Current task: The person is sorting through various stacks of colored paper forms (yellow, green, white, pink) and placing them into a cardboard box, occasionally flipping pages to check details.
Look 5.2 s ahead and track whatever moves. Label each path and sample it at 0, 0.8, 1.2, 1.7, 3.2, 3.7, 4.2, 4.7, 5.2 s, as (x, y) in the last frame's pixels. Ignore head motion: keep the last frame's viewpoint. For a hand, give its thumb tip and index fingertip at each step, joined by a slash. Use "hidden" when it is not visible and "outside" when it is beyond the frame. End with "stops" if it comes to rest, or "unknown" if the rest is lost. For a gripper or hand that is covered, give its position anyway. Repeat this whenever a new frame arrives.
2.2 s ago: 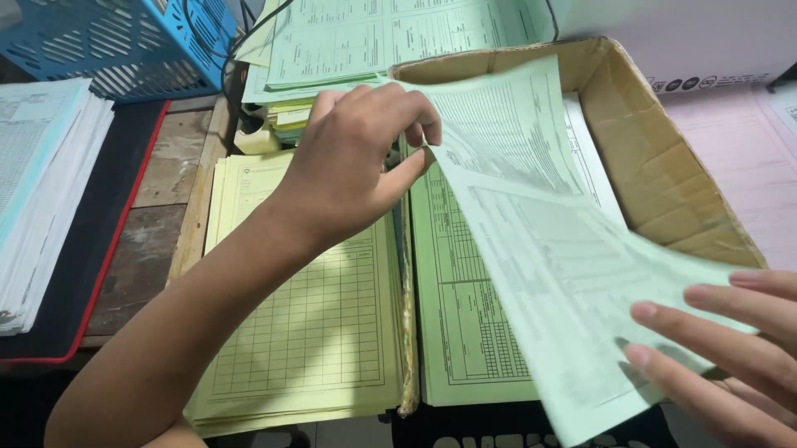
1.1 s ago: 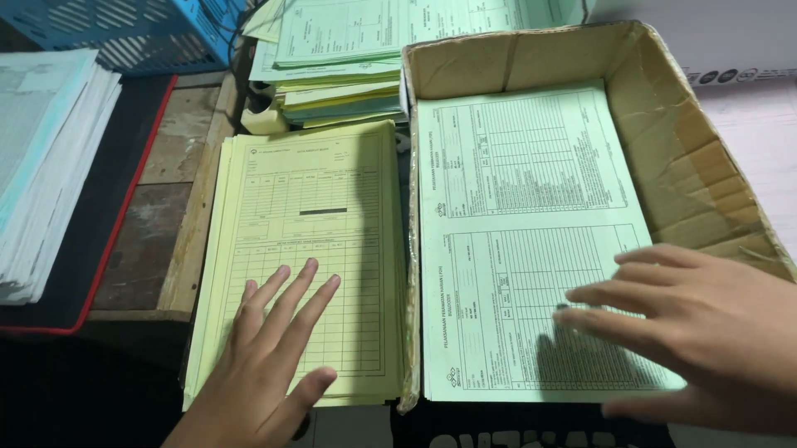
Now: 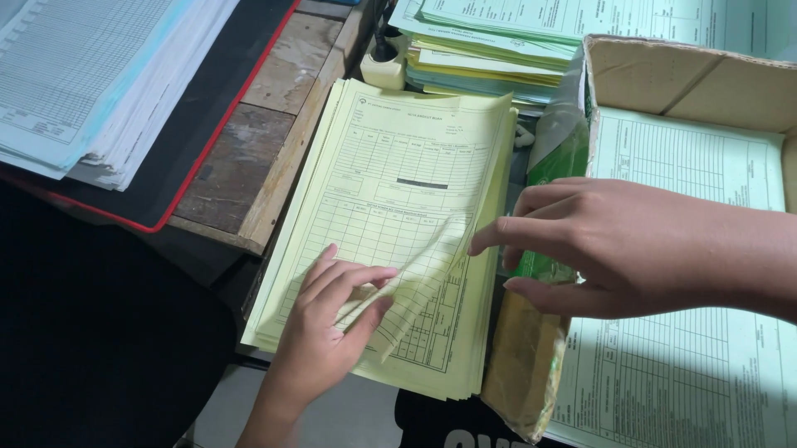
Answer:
yellow form with black bar: (392, 224) (457, 205) (514, 197) (618, 278) (565, 249) (566, 250) (621, 296) stops
left hand: (393, 307)/(394, 276) (388, 409)/(387, 292) (359, 317)/(361, 311) (476, 422)/(486, 405) (467, 390)/(464, 364) (464, 375)/(446, 367) (449, 445)/(477, 370) (473, 46)/(484, 25) (507, 42)/(528, 33)
right hand: (514, 296)/(477, 252) (537, 254)/(509, 233) (636, 223)/(610, 213) (697, 417)/(702, 382) outside/(630, 371) outside/(629, 370) outside/(623, 363) (623, 384)/(633, 330) (631, 413)/(640, 364)

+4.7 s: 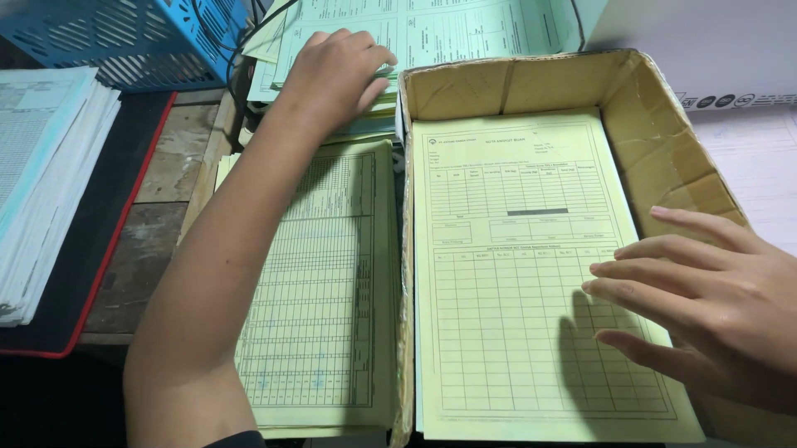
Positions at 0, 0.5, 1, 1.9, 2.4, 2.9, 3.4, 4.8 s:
green four-panel form: (417, 27) (451, 49) (463, 52) (545, 126) (611, 186) (565, 249) (543, 240) (518, 216)
left hand: (384, 84)/(388, 65) (411, 74)/(426, 63) (416, 70)/(404, 91) unknown
right hand: (594, 345)/(587, 294) (611, 370)/(604, 323) (612, 373)/(599, 324) (595, 344)/(580, 294) unknown

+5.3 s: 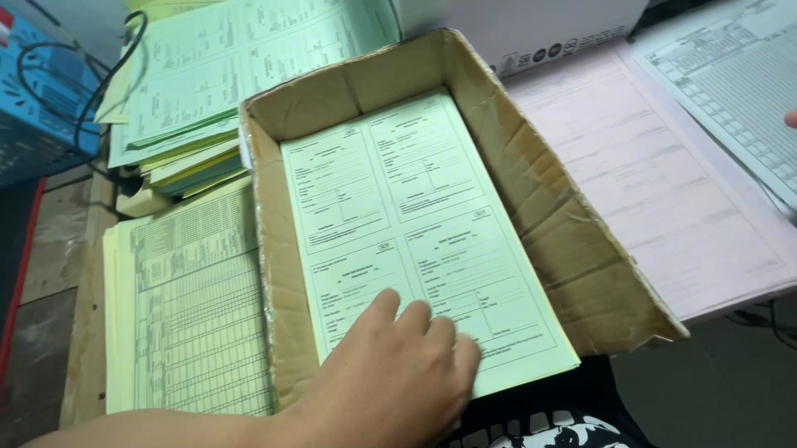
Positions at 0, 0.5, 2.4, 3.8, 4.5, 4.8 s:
white grid form: (741, 93) (741, 93) (493, 242) (419, 240) (435, 241) (435, 241)
open cardboard box: (430, 218) (430, 218) (430, 218) (430, 218) (444, 211) (447, 216)
left hand: (434, 358)/(424, 380) outside/(743, 272) (334, 288)/(353, 256) (363, 397)/(369, 380) outside/(298, 401) outside/(291, 408)

